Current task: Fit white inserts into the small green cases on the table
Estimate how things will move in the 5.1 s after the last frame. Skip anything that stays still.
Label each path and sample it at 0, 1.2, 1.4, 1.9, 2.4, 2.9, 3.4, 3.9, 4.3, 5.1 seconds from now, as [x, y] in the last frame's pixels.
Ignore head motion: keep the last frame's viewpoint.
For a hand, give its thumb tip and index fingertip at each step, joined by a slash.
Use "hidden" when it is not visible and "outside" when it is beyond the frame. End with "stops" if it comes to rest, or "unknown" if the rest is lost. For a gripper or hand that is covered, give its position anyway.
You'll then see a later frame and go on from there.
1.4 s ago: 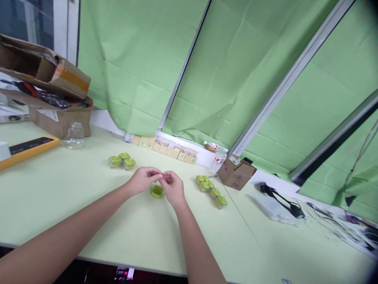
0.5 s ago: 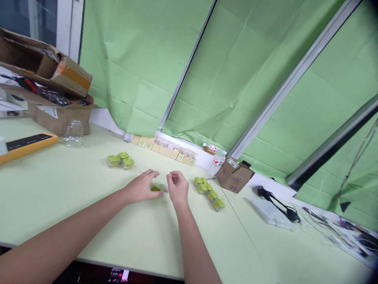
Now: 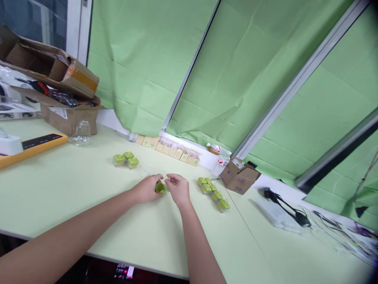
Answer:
small green case: [159, 188] [163, 183] [163, 183] [163, 176] [165, 180] [167, 183] [166, 184] [167, 182] [159, 174] [162, 177]
left hand: [160, 193]/[164, 182] [160, 184]/[171, 179] [160, 183]/[171, 178] [161, 180]/[169, 172] [162, 184]/[172, 177] [163, 187]/[175, 181] [163, 187]/[176, 180] [164, 186]/[173, 179] [160, 179]/[166, 171] [160, 181]/[167, 174]
right hand: [167, 179]/[166, 176] [166, 180]/[161, 183] [166, 180]/[161, 183] [165, 176]/[166, 174] [167, 180]/[166, 178] [168, 182]/[165, 180] [166, 180]/[164, 180] [168, 177]/[166, 180] [171, 186]/[171, 181] [174, 176]/[172, 174]

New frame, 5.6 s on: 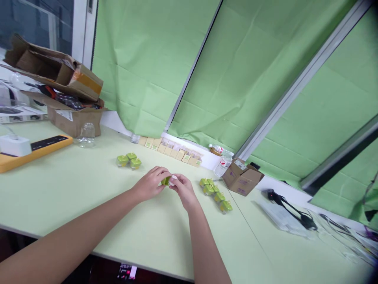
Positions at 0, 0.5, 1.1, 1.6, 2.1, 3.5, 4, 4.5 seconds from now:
small green case: [166, 181] [165, 181] [163, 182] [162, 178] [163, 178] [157, 181] stops
white insert: [173, 180] [172, 179] [169, 179] [168, 177] [168, 177] [160, 179] stops
left hand: [164, 183]/[173, 178] [164, 182]/[173, 177] [163, 183]/[171, 178] [164, 181]/[170, 173] [163, 182]/[168, 172] [159, 182]/[161, 177] stops
right hand: [172, 178]/[172, 177] [170, 178]/[171, 177] [167, 180]/[166, 176] [167, 182]/[170, 173] [167, 183]/[169, 173] [160, 185]/[160, 176] [165, 182]/[168, 177] [170, 179]/[173, 173]

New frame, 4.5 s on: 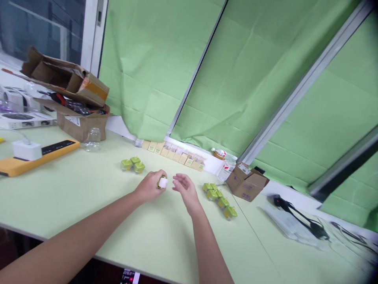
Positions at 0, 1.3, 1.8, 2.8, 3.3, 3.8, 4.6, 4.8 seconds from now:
small green case: [161, 182] [166, 183] [186, 178] [167, 188] [164, 189] [134, 165] [132, 167] [131, 168]
small green case: [230, 212] [230, 212] [230, 212] [230, 212] [230, 212] [230, 212] [230, 212] [215, 206]
white insert: [163, 182] [164, 183] [183, 176] hidden hidden hidden hidden hidden
left hand: [164, 184]/[166, 178] [175, 190]/[175, 175] [163, 179]/[164, 167] [165, 199]/[172, 185] [166, 195]/[171, 187] [135, 172]/[133, 168] [154, 173]/[151, 173] [160, 184]/[156, 188]
right hand: [173, 182]/[175, 176] [168, 183]/[164, 181] [189, 176]/[186, 177] [171, 184]/[167, 184] [169, 185]/[168, 186] [173, 184]/[171, 187] [207, 183]/[211, 180] [228, 205]/[231, 205]

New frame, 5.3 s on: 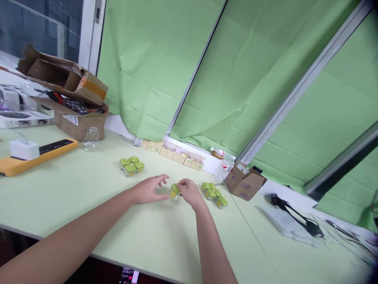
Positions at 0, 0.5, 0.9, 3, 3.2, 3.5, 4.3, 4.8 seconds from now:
small green case: [175, 190] [179, 182] [175, 181] [163, 192] [165, 189] [165, 186] [164, 181] [162, 179]
white insert: hidden [175, 185] [171, 186] hidden [166, 195] [166, 193] [179, 184] [173, 191]
left hand: [167, 197]/[170, 180] [162, 192]/[162, 180] [162, 184]/[167, 173] [166, 194]/[175, 184] [165, 194]/[173, 187] [162, 190]/[170, 185] [164, 186]/[168, 178] [165, 186]/[168, 176]
right hand: [178, 185]/[178, 187] [180, 179]/[179, 179] [170, 183]/[172, 178] [164, 188]/[163, 187] [164, 191]/[163, 189] [165, 190]/[163, 188] [176, 186]/[178, 181] [173, 181]/[171, 182]

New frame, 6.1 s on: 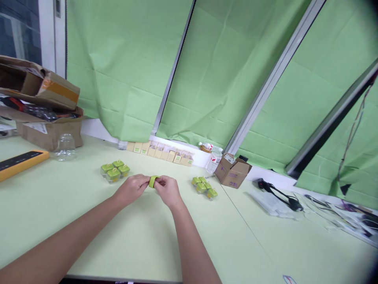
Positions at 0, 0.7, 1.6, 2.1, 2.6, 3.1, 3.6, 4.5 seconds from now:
left hand: [147, 181]/[154, 182] [153, 186]/[158, 177] [150, 183]/[157, 178] [149, 184]/[158, 178] [150, 181]/[154, 175] [151, 186]/[158, 180] [152, 187]/[157, 173] [147, 188]/[156, 179]
right hand: [155, 182]/[153, 184] [159, 182]/[159, 185] [155, 181]/[151, 184] [153, 182]/[149, 185] [152, 178]/[153, 176] [152, 180]/[152, 181] [155, 179]/[156, 179] [152, 184]/[153, 183]

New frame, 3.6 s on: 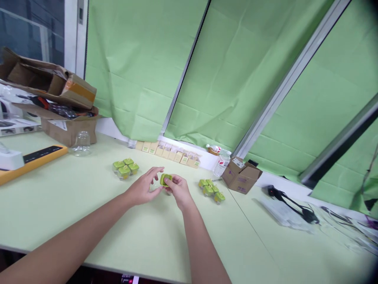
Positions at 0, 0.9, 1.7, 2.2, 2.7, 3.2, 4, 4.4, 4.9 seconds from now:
small green case: [166, 180] [163, 184] [162, 182] [165, 180] [163, 177] [157, 171] stops
white insert: hidden hidden hidden hidden hidden [169, 180] [164, 176] [162, 175] [161, 175]
left hand: [161, 186]/[166, 173] [156, 187]/[165, 179] [158, 186]/[165, 173] [163, 178]/[162, 184] [160, 174]/[163, 175] [155, 168]/[156, 172] [157, 170]/[157, 172] stops
right hand: [164, 179]/[165, 179] [161, 183]/[162, 182] [162, 181]/[166, 182] [164, 180]/[166, 181] [166, 177]/[167, 178] [165, 182]/[166, 176] [162, 178]/[167, 174] [161, 178]/[164, 171] [159, 181]/[163, 170]

